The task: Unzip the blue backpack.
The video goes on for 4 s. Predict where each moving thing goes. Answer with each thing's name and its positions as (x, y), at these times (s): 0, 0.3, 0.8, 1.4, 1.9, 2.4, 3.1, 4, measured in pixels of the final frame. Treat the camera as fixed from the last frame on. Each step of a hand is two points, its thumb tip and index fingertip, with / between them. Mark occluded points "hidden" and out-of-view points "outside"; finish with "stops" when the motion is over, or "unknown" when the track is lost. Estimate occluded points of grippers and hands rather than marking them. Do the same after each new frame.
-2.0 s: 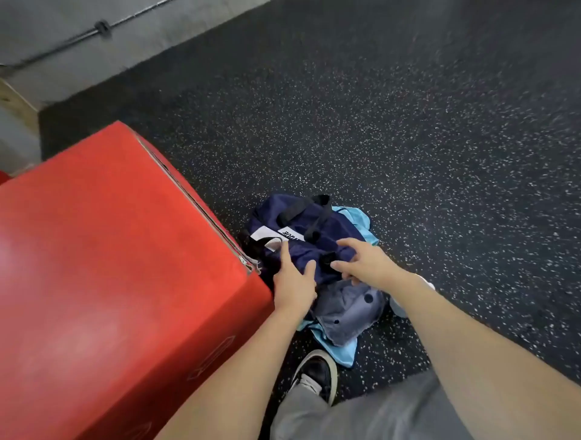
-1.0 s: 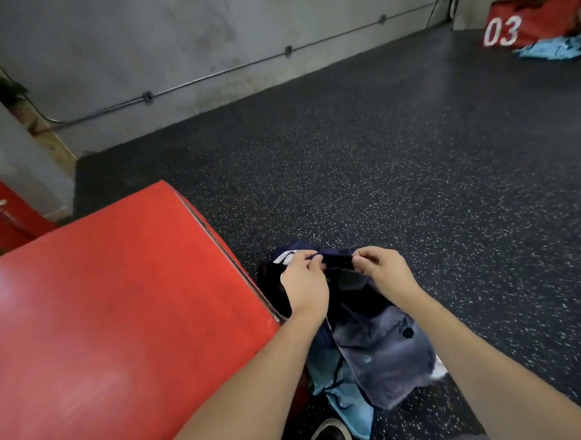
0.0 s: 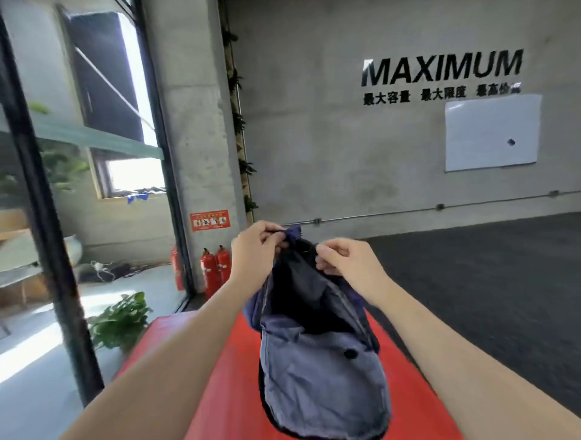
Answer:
navy blue backpack: (310, 313) (235, 425) outside (234, 432) (227, 436) (223, 434) (218, 428) (115, 439)
left hand: (280, 239)/(285, 236) (183, 425)/(188, 421) (165, 431)/(178, 417) (213, 403)/(213, 392) (184, 411)/(180, 405) (178, 422)/(176, 407) (171, 417)/(177, 422) (66, 400)/(80, 392)
right hand: (321, 252)/(318, 256) (250, 377)/(254, 390) (222, 406)/(223, 416) (222, 391)/(219, 392) (203, 401)/(199, 403) (185, 416)/(189, 419) (203, 399)/(234, 405) (165, 366)/(195, 380)

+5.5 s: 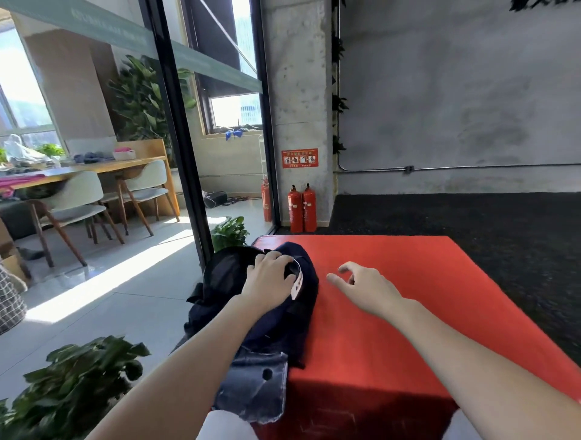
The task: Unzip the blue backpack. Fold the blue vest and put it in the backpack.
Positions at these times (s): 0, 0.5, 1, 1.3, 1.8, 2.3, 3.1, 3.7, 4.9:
navy blue backpack: (252, 318) (259, 300) stops
light blue vest with black trim: (558, 416) (558, 416) (558, 416) (558, 416) (558, 416) outside outside outside (408, 238)
left hand: (292, 274)/(292, 258) (501, 341)/(485, 308) outside outside outside outside outside outside (393, 119)/(395, 125)
right hand: (328, 272)/(339, 270) (538, 346)/(547, 356) outside outside outside outside outside outside (458, 159)/(452, 153)

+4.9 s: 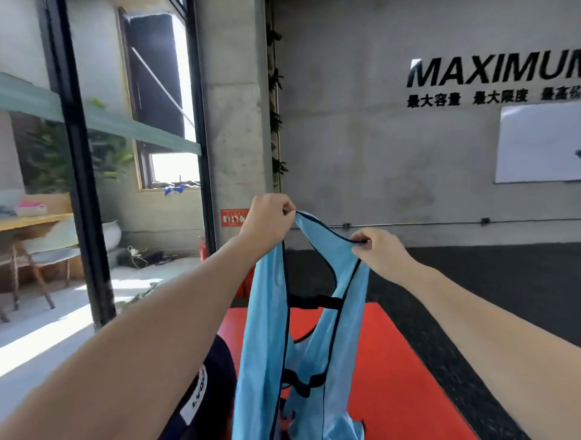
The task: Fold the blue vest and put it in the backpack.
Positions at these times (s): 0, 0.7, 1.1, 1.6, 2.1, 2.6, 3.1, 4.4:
light blue vest with black trim: (304, 349) (308, 410) (306, 409) (299, 397) (296, 402) (305, 405) (303, 405) (324, 310)
left hand: (289, 210)/(292, 216) (292, 387)/(301, 378) outside outside/(253, 438) (324, 420)/(318, 429) (324, 419)/(326, 408) (326, 413)/(328, 401) (236, 230)/(252, 229)
right hand: (356, 249)/(351, 243) (337, 399)/(333, 390) outside (292, 422)/(291, 422) (324, 409)/(326, 411) (338, 408)/(341, 411) (334, 408)/(331, 398) (408, 236)/(405, 238)

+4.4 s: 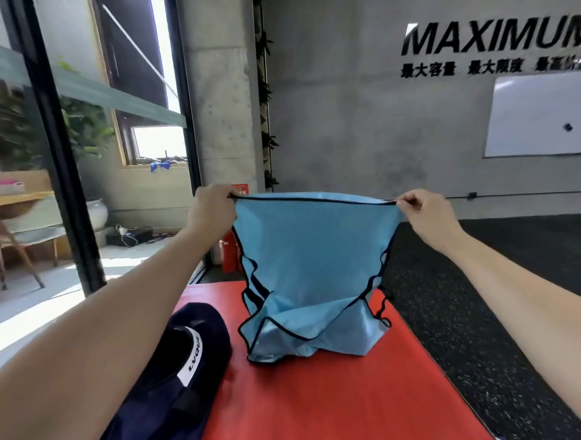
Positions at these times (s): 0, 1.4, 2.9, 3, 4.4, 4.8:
light blue vest with black trim: (315, 277) (318, 356) (329, 380) (328, 380) (323, 376) (321, 381)
left hand: (224, 199)/(240, 197) (301, 401)/(306, 395) (269, 427)/outside (270, 420)/(271, 418) (251, 394)/(262, 397) (234, 412)/(253, 410)
right hand: (399, 202)/(396, 205) (312, 404)/(311, 403) (388, 418)/(386, 422) (372, 415)/(366, 413) (309, 393)/(303, 388) (380, 397)/(373, 392)

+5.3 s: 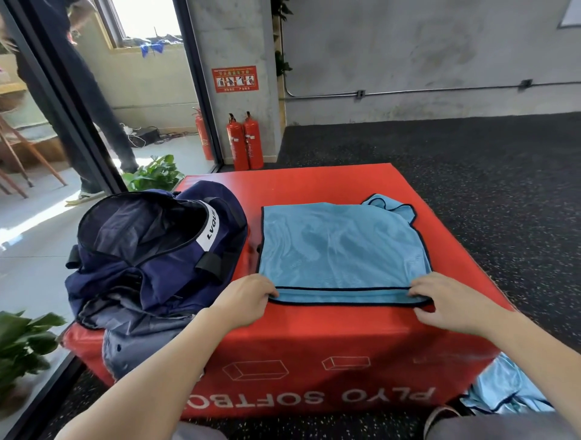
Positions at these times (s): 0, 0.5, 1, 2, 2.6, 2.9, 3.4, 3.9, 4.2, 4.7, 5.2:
light blue vest with black trim: (340, 251) (341, 249) (342, 236) (381, 63) (324, 156) (320, 223) (325, 246) (324, 118) (329, 55) (343, 232) (353, 298)
left hand: (264, 292)/(276, 293) (287, 302)/(277, 293) (254, 249)/(265, 248) unknown
right hand: (417, 311)/(410, 300) (418, 296)/(415, 294) (420, 262)/(413, 258) unknown

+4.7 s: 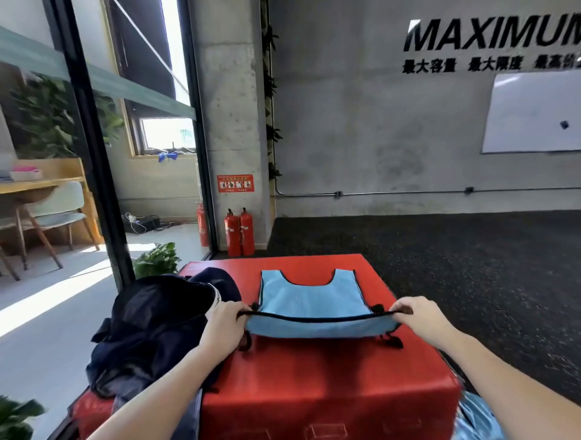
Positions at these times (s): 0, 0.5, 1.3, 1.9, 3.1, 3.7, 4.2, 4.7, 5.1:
light blue vest with black trim: (316, 307) (326, 361) (327, 357) (328, 364) (323, 346) (323, 346) (324, 342) (338, 317) (342, 310)
left hand: (243, 321)/(252, 316) (252, 309)/(258, 310) (262, 300)/(265, 299) (263, 310)/(264, 309) (284, 345)/(269, 333) (271, 361)/(262, 346) (275, 369)/(262, 361) (290, 320)/(277, 310) (298, 302)/(291, 292)
right hand: (396, 322)/(389, 319) (390, 313)/(386, 311) (373, 301)/(373, 298) (376, 313)/(379, 314) (350, 353)/(357, 335) (361, 367)/(367, 353) (386, 389)/(386, 385) (365, 361)/(372, 365) (354, 354)/(360, 350)

